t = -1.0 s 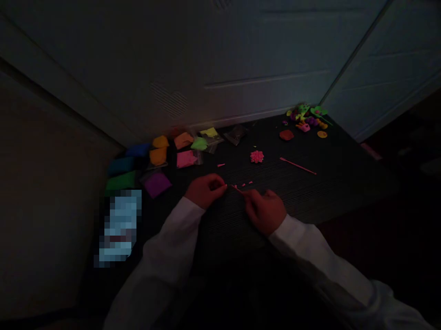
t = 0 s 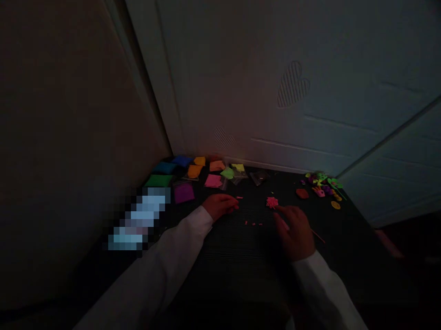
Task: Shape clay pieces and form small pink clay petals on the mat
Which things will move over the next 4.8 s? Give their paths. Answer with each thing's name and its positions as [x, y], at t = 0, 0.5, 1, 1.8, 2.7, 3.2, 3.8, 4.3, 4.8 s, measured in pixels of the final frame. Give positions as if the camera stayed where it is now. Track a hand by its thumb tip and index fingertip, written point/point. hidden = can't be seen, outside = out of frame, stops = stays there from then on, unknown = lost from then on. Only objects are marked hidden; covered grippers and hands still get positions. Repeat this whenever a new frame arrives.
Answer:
pink plastic clay knife: [277, 214] [287, 225] stops
small pink clay piece: [238, 206] [243, 203] [244, 203] [259, 202] [261, 201] [263, 199] [270, 194] [262, 199] [257, 202]
small pink clay piece: [246, 223] [246, 223] [246, 223] [246, 223] [246, 223] [246, 223] [245, 223] [234, 195] [227, 192]
left hand: [238, 201]/[237, 203] [243, 200]/[242, 205] [241, 198]/[244, 206] [225, 186]/[231, 190] [228, 197]/[219, 209] [237, 204]/[230, 211] [246, 226]/[248, 222] [235, 196]/[234, 192] [228, 189]/[226, 189]
right hand: [276, 217]/[275, 208] [246, 209]/[245, 200] [249, 207]/[245, 201] [262, 204]/[263, 201] [263, 206]/[262, 202] [264, 204]/[262, 199] [273, 198]/[268, 197] [264, 202]/[262, 202] [259, 206]/[258, 204]

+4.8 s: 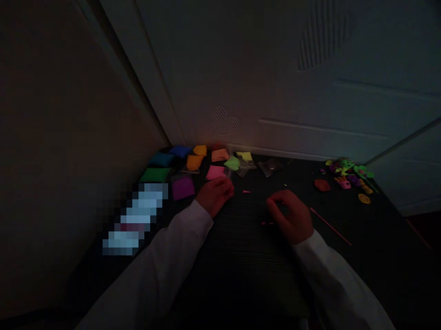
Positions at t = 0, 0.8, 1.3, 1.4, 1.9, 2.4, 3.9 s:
small pink clay piece: [268, 200] [266, 200] [263, 200] [263, 199] [262, 201] [259, 208] [252, 217]
small pink clay piece: [232, 186] [234, 187] [236, 186] [237, 185] [237, 187] [243, 190] [245, 213]
left hand: [233, 184]/[230, 183] [233, 183]/[231, 184] [233, 185]/[233, 182] [233, 185]/[235, 179] [237, 186]/[236, 185] [240, 192]/[241, 188] [245, 216]/[252, 212]
right hand: [271, 204]/[269, 202] [269, 207]/[265, 203] [267, 208]/[262, 201] [268, 207]/[261, 201] [265, 210]/[259, 204] [261, 213]/[256, 209] [252, 220]/[251, 214]

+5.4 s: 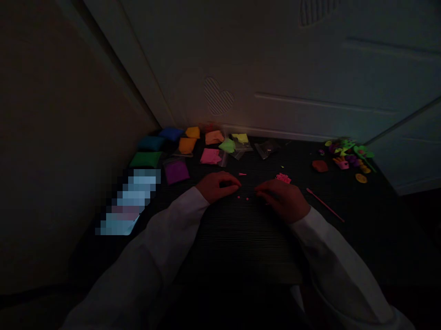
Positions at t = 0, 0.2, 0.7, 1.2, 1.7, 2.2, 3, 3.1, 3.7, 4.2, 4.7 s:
small pink clay piece: hidden hidden hidden hidden hidden hidden [266, 203] [266, 202] [264, 189] [264, 187] [265, 186]
right hand: [260, 194]/[255, 191] [259, 194]/[256, 192] [259, 195]/[259, 193] [258, 196]/[261, 195] [260, 196]/[258, 194] [259, 197]/[257, 194] [271, 205]/[268, 201] [269, 202]/[268, 202] [267, 193]/[261, 190] [268, 192]/[262, 188] [270, 190]/[264, 185]

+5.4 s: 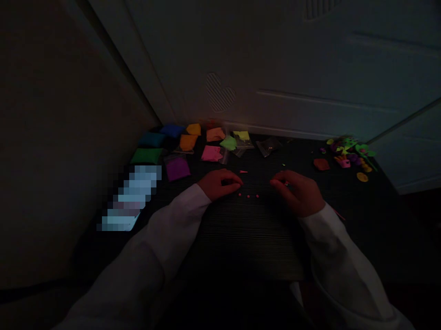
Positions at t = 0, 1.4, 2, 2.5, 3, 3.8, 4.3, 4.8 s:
small pink clay piece: [240, 194] [241, 191] [256, 196] [250, 216] [251, 232] [238, 235] [239, 232] [239, 225]
small pink clay piece: [271, 182] [267, 196] stops
left hand: [240, 187]/[242, 185] [242, 194]/[243, 188] [255, 196]/[254, 198] [237, 183]/[264, 186] [229, 189]/[263, 176] [216, 186]/[252, 171] [215, 187]/[251, 172] [209, 185]/[245, 168]
right hand: [272, 185]/[271, 183] [276, 180]/[274, 177] [262, 210]/[259, 194] [260, 232]/[251, 217] [279, 272]/[279, 205] [252, 299]/[241, 235] [244, 285]/[239, 229] [245, 278]/[239, 227]

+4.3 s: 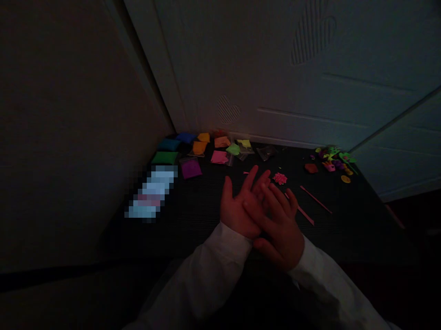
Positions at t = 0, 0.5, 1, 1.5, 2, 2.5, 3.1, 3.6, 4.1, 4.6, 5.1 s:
small pink clay piece: [247, 208] [247, 204] [246, 211] [248, 208] [252, 204] [253, 203] [252, 203] [251, 203] [251, 203] [252, 203] [253, 200]
left hand: [229, 176]/[255, 166] [225, 174]/[251, 163] [227, 174]/[254, 164] [232, 179]/[256, 170] [200, 178]/[220, 172] [205, 182]/[221, 178] [205, 182]/[221, 179] [205, 182]/[221, 180] [205, 183]/[221, 180] [209, 183]/[222, 181] [241, 195]/[240, 188]
right hand: [252, 246]/[247, 206] [252, 242]/[247, 206] [249, 244]/[245, 208] [255, 215]/[249, 208] [255, 208]/[251, 205] [259, 211]/[254, 203] [256, 216]/[252, 203] [254, 217]/[251, 204] [254, 217]/[251, 204] [256, 215]/[252, 203] [260, 213]/[255, 200]

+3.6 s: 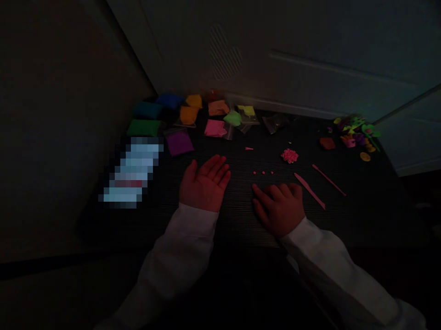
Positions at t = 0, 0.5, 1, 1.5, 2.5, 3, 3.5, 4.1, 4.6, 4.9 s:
small pink clay piece: [254, 186] [254, 186] [254, 186] [256, 182] [266, 189] [265, 192] [266, 192] [265, 192] [268, 190] [265, 191]
left hand: [195, 161]/[217, 158] [195, 161]/[216, 158] [200, 161]/[217, 160] [242, 178]/[241, 169] [263, 191]/[256, 170] [264, 196]/[259, 172] [265, 196]/[257, 170] [266, 197]/[258, 170] [262, 191]/[252, 167] [264, 194]/[256, 168]
right hand: [257, 202]/[253, 186] [257, 202]/[253, 186] [259, 200]/[255, 185] [264, 198]/[258, 182] [270, 196]/[267, 186] [268, 197]/[266, 195] [268, 197]/[266, 195] [268, 197]/[267, 196] [272, 196]/[267, 193] [268, 199]/[265, 193]

